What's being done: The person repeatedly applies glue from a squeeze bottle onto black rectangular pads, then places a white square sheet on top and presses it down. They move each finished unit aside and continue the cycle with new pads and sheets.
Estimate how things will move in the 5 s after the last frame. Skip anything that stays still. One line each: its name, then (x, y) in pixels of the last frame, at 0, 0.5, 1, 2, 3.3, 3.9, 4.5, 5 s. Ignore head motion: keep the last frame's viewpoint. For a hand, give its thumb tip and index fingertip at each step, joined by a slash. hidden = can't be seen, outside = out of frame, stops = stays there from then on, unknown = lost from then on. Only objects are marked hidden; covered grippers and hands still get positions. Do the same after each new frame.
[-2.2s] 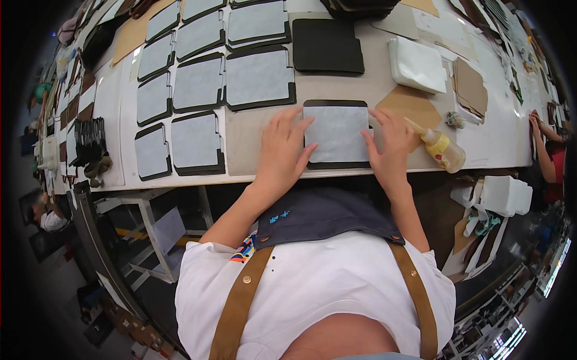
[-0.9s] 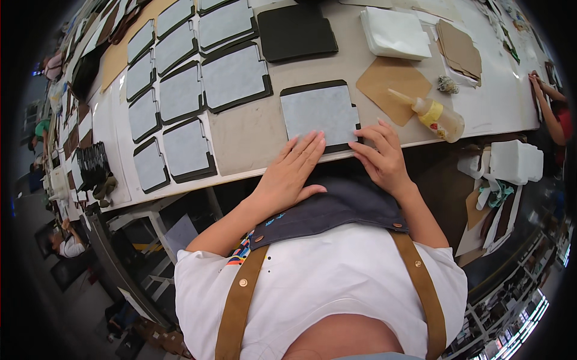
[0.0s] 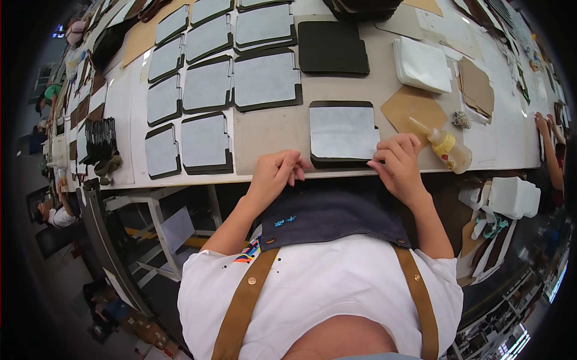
black pad with white sheet attached: (343, 132) (294, 83) (210, 5) stops
glue squeeze bottle: (449, 150) (449, 150) (449, 150) (467, 154) (420, 147) (416, 148) (394, 148) (359, 143)
left hand: (299, 153)/(304, 162) (266, 74)/(264, 72) (190, 8)/(189, 12) (302, 133)/(311, 122) (308, 141)/(316, 127) (307, 141)/(316, 127) (287, 139)/(296, 131) (280, 150)/(291, 144)
right hand: (371, 164)/(378, 160) (382, 158)/(388, 147) (389, 150)/(395, 141) (470, 165)/(477, 155) (411, 155)/(448, 141) (405, 159)/(445, 144) (381, 159)/(423, 141) (348, 160)/(388, 132)

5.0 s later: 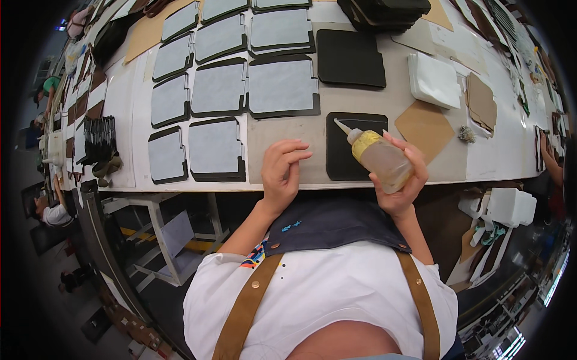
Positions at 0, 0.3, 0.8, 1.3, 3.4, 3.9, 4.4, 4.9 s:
glue squeeze bottle: (380, 158) (393, 139) (390, 123) (388, 146) (447, 148) (443, 155) (442, 170) (436, 208)
right hand: (365, 173)/(407, 149) (390, 158)/(424, 119) (394, 137)/(413, 96) (396, 161)/(404, 113) (452, 161)/(463, 123) (450, 170)/(459, 128) (449, 185)/(457, 143) (435, 223)/(458, 200)

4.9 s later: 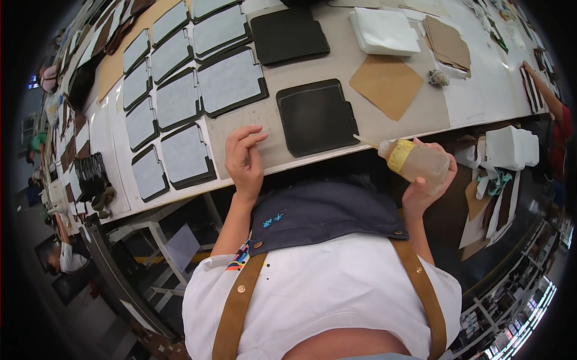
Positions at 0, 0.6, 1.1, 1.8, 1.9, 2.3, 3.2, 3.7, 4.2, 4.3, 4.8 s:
glue squeeze bottle: (417, 162) (386, 173) (344, 174) (436, 112) stops
white square sheet: hidden hidden hidden hidden (384, 28) (383, 28) (374, 45) (328, 103) (328, 129) (325, 126) (317, 117)
left hand: (251, 144)/(263, 136) (251, 145)/(262, 137) (253, 145)/(263, 138) (254, 140)/(264, 134) (263, 129)/(274, 122) (318, 95)/(335, 90) (352, 37)/(363, 36) (297, 83)/(315, 81) (302, 141)/(284, 104) (300, 139)/(292, 109) (294, 129)/(290, 110)
right hand: (419, 179)/(444, 150) (374, 197)/(417, 163) (341, 203)/(381, 154) (443, 92)/(458, 79) (410, 67)/(416, 50) (380, 40)/(383, 40) (359, 95)/(360, 81) (359, 93)/(356, 90) (356, 117)/(357, 118) (352, 114)/(356, 115) (343, 105)/(349, 105)

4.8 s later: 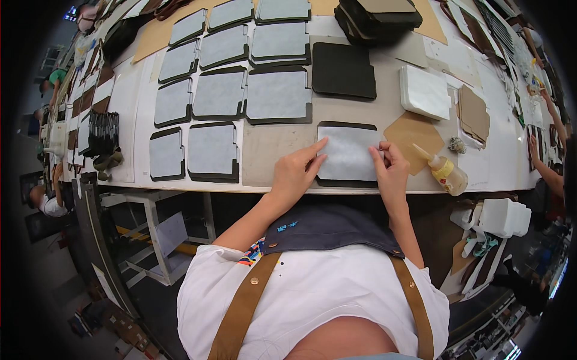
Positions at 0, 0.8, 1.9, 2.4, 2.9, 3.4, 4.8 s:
left hand: (323, 158)/(324, 139) (323, 159)/(323, 140) (317, 157)/(320, 141) (320, 161)/(319, 140) (345, 174)/(333, 127) (377, 201)/(379, 150) (304, 186)/(310, 170)
right hand: (372, 149)/(376, 150) (370, 151)/(373, 141) (371, 164)/(372, 140) (371, 167)/(374, 139) (382, 162)/(394, 139) (395, 164)/(405, 145) (371, 190)/(371, 189)

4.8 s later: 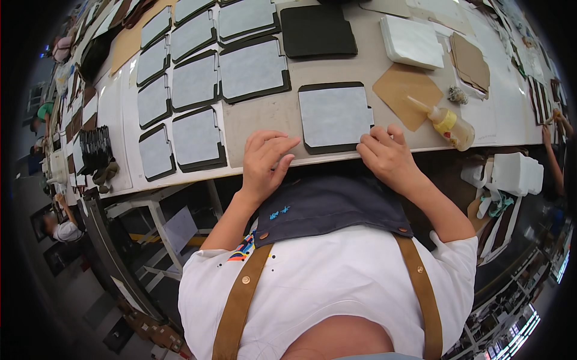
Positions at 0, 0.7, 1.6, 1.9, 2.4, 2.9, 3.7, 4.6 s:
glue squeeze bottle: (452, 128) (452, 128) (452, 127) (453, 131) (467, 125) (438, 120) (418, 121) (410, 124)
black rectangular pad: (335, 118) (333, 125) (202, 81) (206, 79) (203, 81) (195, 80) stops
white square sheet: (334, 117) (332, 125) (201, 81) (205, 78) (203, 80) (195, 80) stops
left hand: (295, 158)/(298, 140) (290, 119)/(301, 124) (170, 79)/(165, 76) (198, 77)/(198, 68) (200, 77)/(207, 56) (258, 104)/(265, 94) unknown
right hand: (369, 153)/(368, 152) (366, 157)/(365, 154) (426, 116)/(433, 103) (462, 128)/(469, 119) (476, 136)/(481, 123) (442, 128)/(465, 112) (413, 128)/(448, 115) (401, 135)/(442, 118)

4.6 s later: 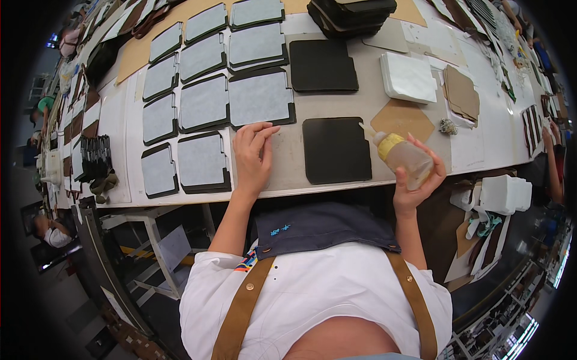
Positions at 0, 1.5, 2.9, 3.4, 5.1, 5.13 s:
glue squeeze bottle: (404, 157) (358, 124) (427, 119) (419, 118) (421, 157) (422, 157)
right hand: (395, 168)/(433, 151) (366, 135)/(388, 96) (448, 125)/(440, 98) (429, 125)/(431, 96) (431, 171)/(434, 129) (433, 171)/(435, 130)

